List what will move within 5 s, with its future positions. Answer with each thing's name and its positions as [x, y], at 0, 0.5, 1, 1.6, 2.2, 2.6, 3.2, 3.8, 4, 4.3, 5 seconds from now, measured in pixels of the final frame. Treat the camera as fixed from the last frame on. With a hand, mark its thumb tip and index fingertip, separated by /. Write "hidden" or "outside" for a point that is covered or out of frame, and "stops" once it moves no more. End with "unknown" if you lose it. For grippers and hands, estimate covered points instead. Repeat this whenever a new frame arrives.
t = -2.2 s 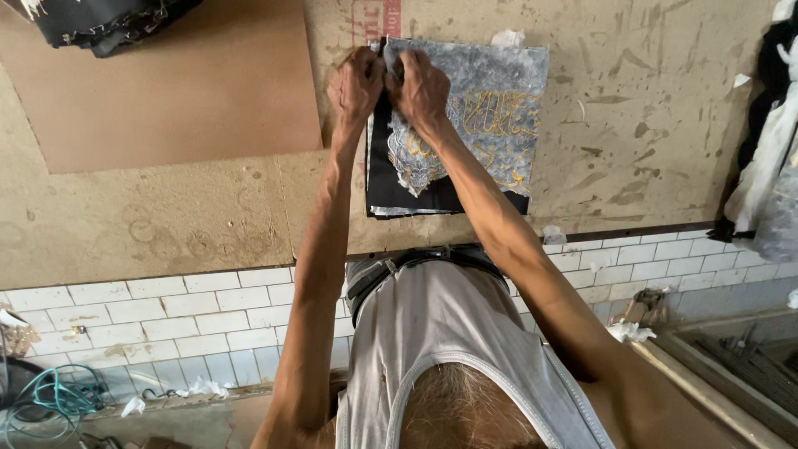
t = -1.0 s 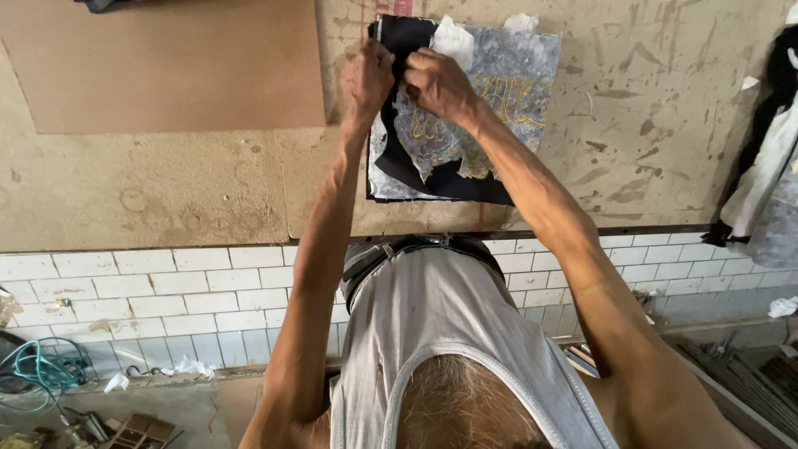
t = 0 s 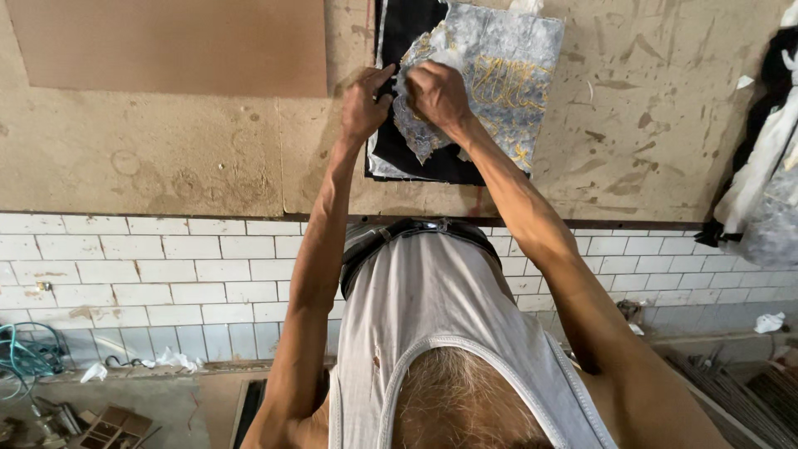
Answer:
black cloth with gold embroidery and white backing: [464, 92] [463, 92] [457, 96] [458, 98] [459, 98] [459, 96] [461, 96] [443, 93] [446, 90] [439, 93] [448, 92]
crumpled wad of white backing paper: hidden hidden hidden hidden hidden hidden [513, 36] [459, 28] [479, 22] [503, 19] [606, 103]
torn strip of white backing paper: [446, 52] [444, 61] [464, 67] [467, 73] [467, 73] [467, 73] [467, 73] [467, 73] [467, 73] [467, 73] hidden
left hand: [395, 88]/[399, 48] [387, 92]/[397, 49] [391, 62]/[397, 20] [444, 72]/outside [446, 69]/outside [455, 63]/outside [466, 60]/outside [480, 80]/[468, 39] [485, 71]/[476, 16] [483, 75]/[483, 17] [472, 74]/[485, 19]
right hand: [399, 74]/[406, 75] [391, 78]/[391, 76] [470, 44]/[466, 33] [469, 22]/[438, 15] [456, 7]/[451, 22] [450, 38]/[474, 31] [533, 34]/[541, 24] [483, 16]/outside [472, 38]/outside [495, 21]/[510, 15] [593, 108]/[603, 95]

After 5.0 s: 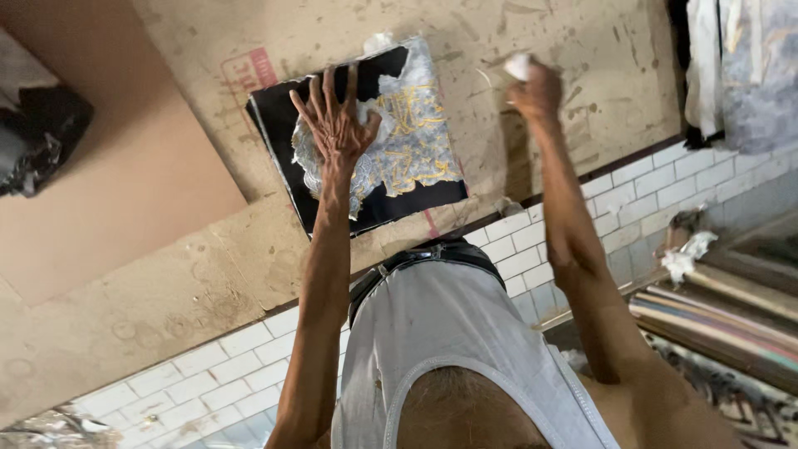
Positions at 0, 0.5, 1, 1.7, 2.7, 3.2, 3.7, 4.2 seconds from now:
crumpled wad of white backing paper: [517, 67] [407, 88] [450, 45] [493, 50] [429, 32] [539, 218] hidden hidden
torn strip of white backing paper: hidden hidden hidden hidden hidden [376, 135] [477, 233] hidden
small white paper scrap: hidden hidden hidden hidden hidden hidden [365, 165] [319, 156]
left hand: [374, 109]/[355, 62] [397, 102]/[381, 48] [405, 107]/[394, 54] [407, 101]/[395, 52] [400, 103]/[382, 64] [389, 175]/[395, 165] [447, 241]/[460, 221] [324, 160]/[326, 154]
right hand: [508, 78]/[512, 60] [405, 64]/[395, 71] [426, 57]/[440, 54] [476, 48]/[494, 44] [449, 10]/[453, 4] [537, 218]/[555, 199] [498, 217]/[502, 226] [429, 177]/[426, 161]

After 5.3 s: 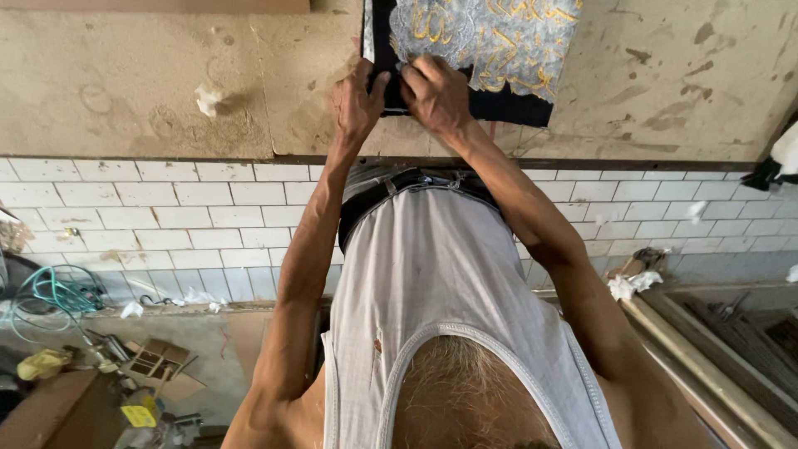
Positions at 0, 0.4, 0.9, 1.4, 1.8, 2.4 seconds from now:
black cloth with gold embroidery and white backing: [471, 35] [466, 33] [507, 33] [644, 83] [641, 102] [641, 102]
left hand: [387, 71]/[372, 76] [380, 71]/[368, 73] [434, 61]/[423, 73] [370, 110]/[373, 75] [387, 99]/[387, 81] [512, 96]/[516, 84]
right hand: [400, 80]/[406, 71] [446, 56]/[449, 67] [454, 103]/[467, 69] [730, 139]/[732, 134] [551, 103]/[563, 91] [511, 114]/[514, 96]

